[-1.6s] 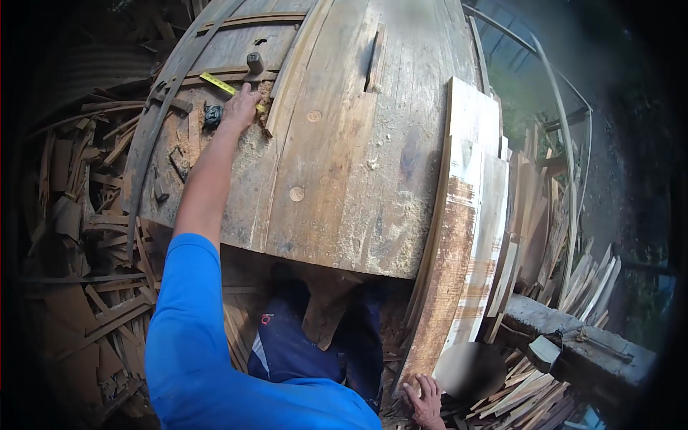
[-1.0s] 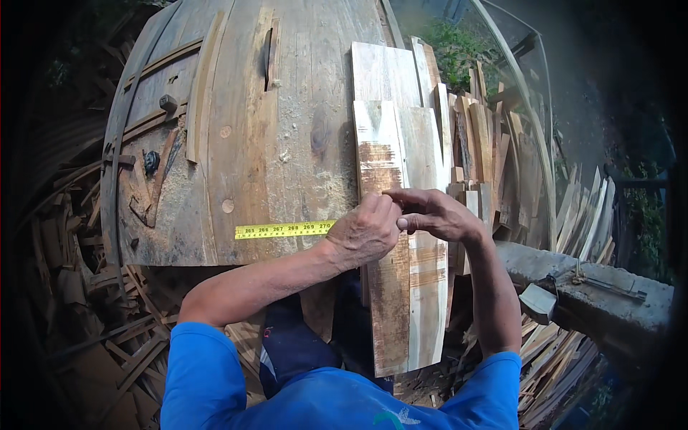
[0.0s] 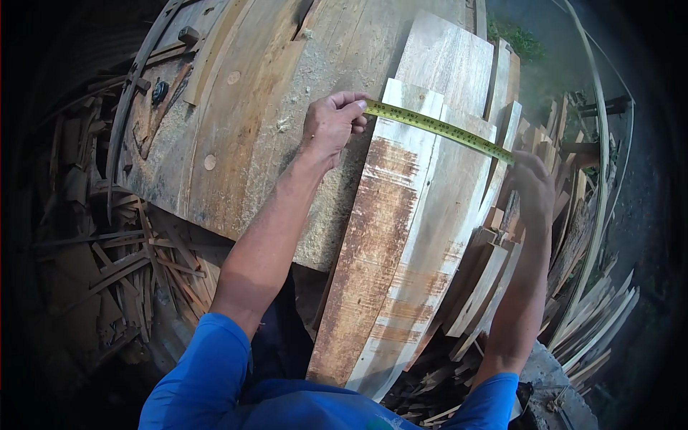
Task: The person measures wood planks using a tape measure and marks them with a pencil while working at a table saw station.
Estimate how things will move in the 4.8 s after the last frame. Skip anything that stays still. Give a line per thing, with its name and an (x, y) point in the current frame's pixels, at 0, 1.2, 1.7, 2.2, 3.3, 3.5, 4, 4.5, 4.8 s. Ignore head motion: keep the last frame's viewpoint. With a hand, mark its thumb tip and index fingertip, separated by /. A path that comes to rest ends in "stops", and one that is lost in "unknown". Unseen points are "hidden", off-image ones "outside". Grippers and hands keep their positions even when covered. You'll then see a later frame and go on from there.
yellow measuring tape strip: (435, 126) (413, 111) (401, 107) (411, 110) stops
left hand: (361, 103)/(365, 99) (353, 95)/(348, 93) (356, 95)/(353, 95) (357, 95)/(355, 94) (367, 98)/(360, 95) (359, 97)/(356, 93) (354, 98)/(352, 92) stops
right hand: (519, 163)/(515, 153) (500, 144)/(495, 131) (495, 141)/(496, 133) (496, 157)/(507, 140) (493, 161)/(505, 147) (488, 159)/(507, 146) (486, 160)/(511, 147) (483, 160)/(503, 145) (497, 134)/(493, 121)

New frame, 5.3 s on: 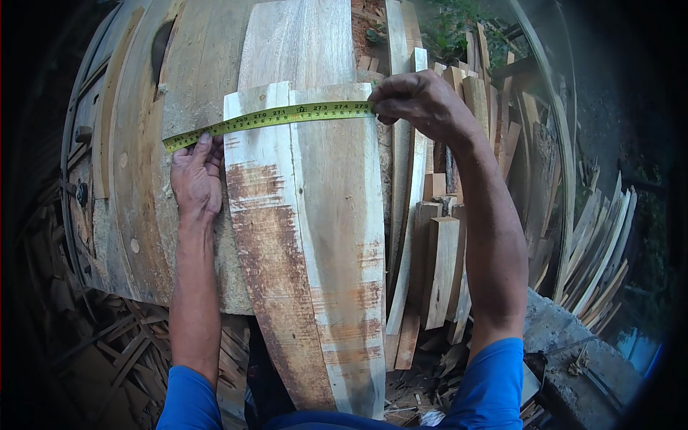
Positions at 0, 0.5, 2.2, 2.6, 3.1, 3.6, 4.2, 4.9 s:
yellow measuring tape strip: (269, 116) (268, 118) (263, 120) (270, 116) (268, 120) (267, 120) (267, 116) (113, 244)
pair of brown-streaked planks: (306, 239) (306, 239) (306, 239) (306, 239) (306, 239) (306, 239) (306, 239) (356, 270)
left hand: (204, 135)/(202, 125) (198, 139)/(197, 130) (215, 136)/(212, 127) (215, 134)/(212, 125) (204, 142)/(201, 130) (202, 143)/(198, 130) (218, 131)/(215, 127) (99, 237)/(105, 241)
right hand: (377, 105)/(371, 101) (374, 105)/(369, 99) (390, 106)/(388, 102) (391, 106)/(387, 100) (378, 106)/(371, 100) (374, 106)/(368, 100) (386, 103)/(382, 98) (388, 364)/(402, 343)

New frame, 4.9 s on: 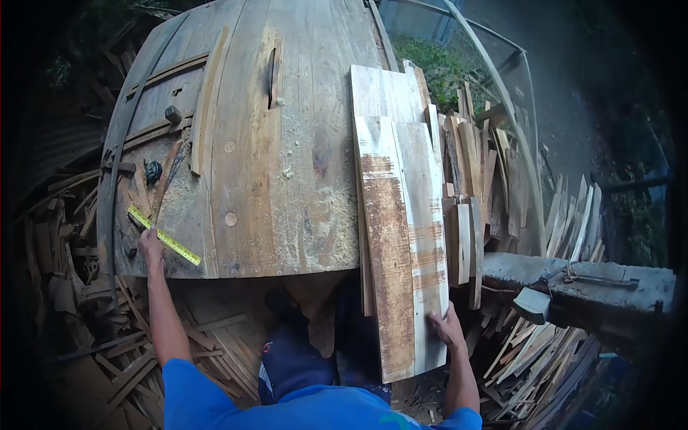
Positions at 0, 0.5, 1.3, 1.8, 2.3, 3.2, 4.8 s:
yellow measuring tape strip: (165, 236) (158, 243) (158, 243) (158, 243) (158, 243) (180, 222) (232, 123)
pair of brown-streaked planks: (404, 242) (390, 266) (344, 427) (376, 408) (387, 418) hidden hidden
left hand: (153, 225)/(156, 231) (313, 319)/(316, 312) (354, 398)/(345, 398) (301, 341)/(296, 330) (290, 368)/(284, 359) (164, 290)/(158, 281) (208, 121)/(208, 124)
right hand: (436, 307)/(440, 296) (422, 317)/(427, 318) outside (372, 419)/(362, 414) (406, 383)/(407, 377) (232, 219)/(233, 215) (193, 215)/(212, 197)

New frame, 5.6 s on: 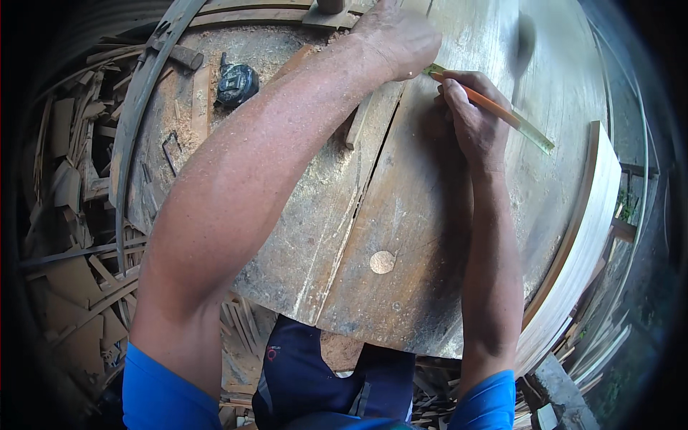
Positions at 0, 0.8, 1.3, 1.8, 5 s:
yellow measuring tape strip: (516, 118) (520, 123) (520, 124) (521, 125) (339, 240)
left hand: (407, 52)/(402, 53) (418, 56)/(412, 56) (419, 53)/(412, 55) (424, 53)/(418, 55) (341, 10)/outside

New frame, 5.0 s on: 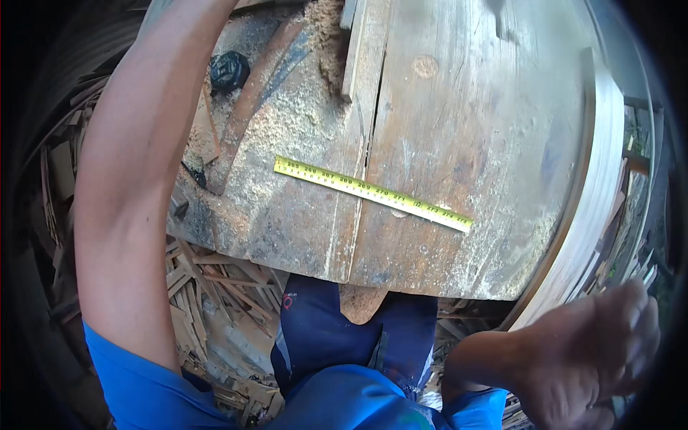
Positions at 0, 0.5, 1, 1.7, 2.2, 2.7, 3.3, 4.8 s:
wooden saw fence: (356, 43) outside outside outside outside outside outside outside

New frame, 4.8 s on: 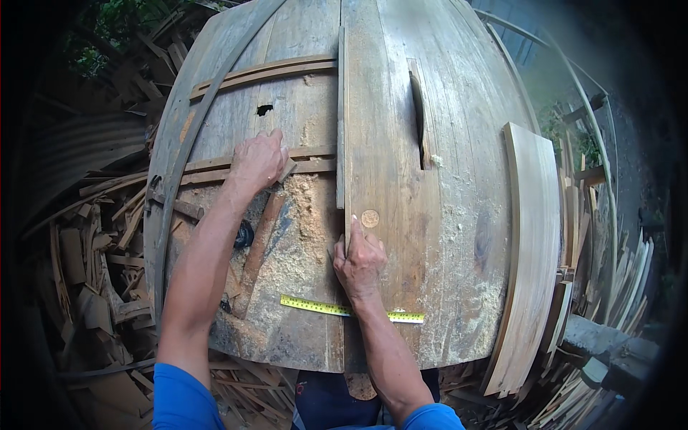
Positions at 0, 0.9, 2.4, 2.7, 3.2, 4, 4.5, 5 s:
yellow measuring tape strip: (344, 311) (301, 304) (279, 302) stops
wide pale wooden board: (529, 256) (529, 256) (471, 285) (439, 317) (405, 347) (384, 315) (383, 301) (386, 306)
left hand: (291, 152)/(276, 148) (288, 218)/(274, 185) (468, 361)/(472, 327) (423, 394)/(414, 368) (377, 402)/(366, 383) (427, 341)/(431, 305) (428, 331)/(428, 297) unknown
right hand: (342, 244)/(356, 218) (302, 316)/(302, 301) (459, 394)/(474, 370) (428, 404)/(441, 377) (416, 424)/(435, 403) (397, 408)/(415, 386) unknown

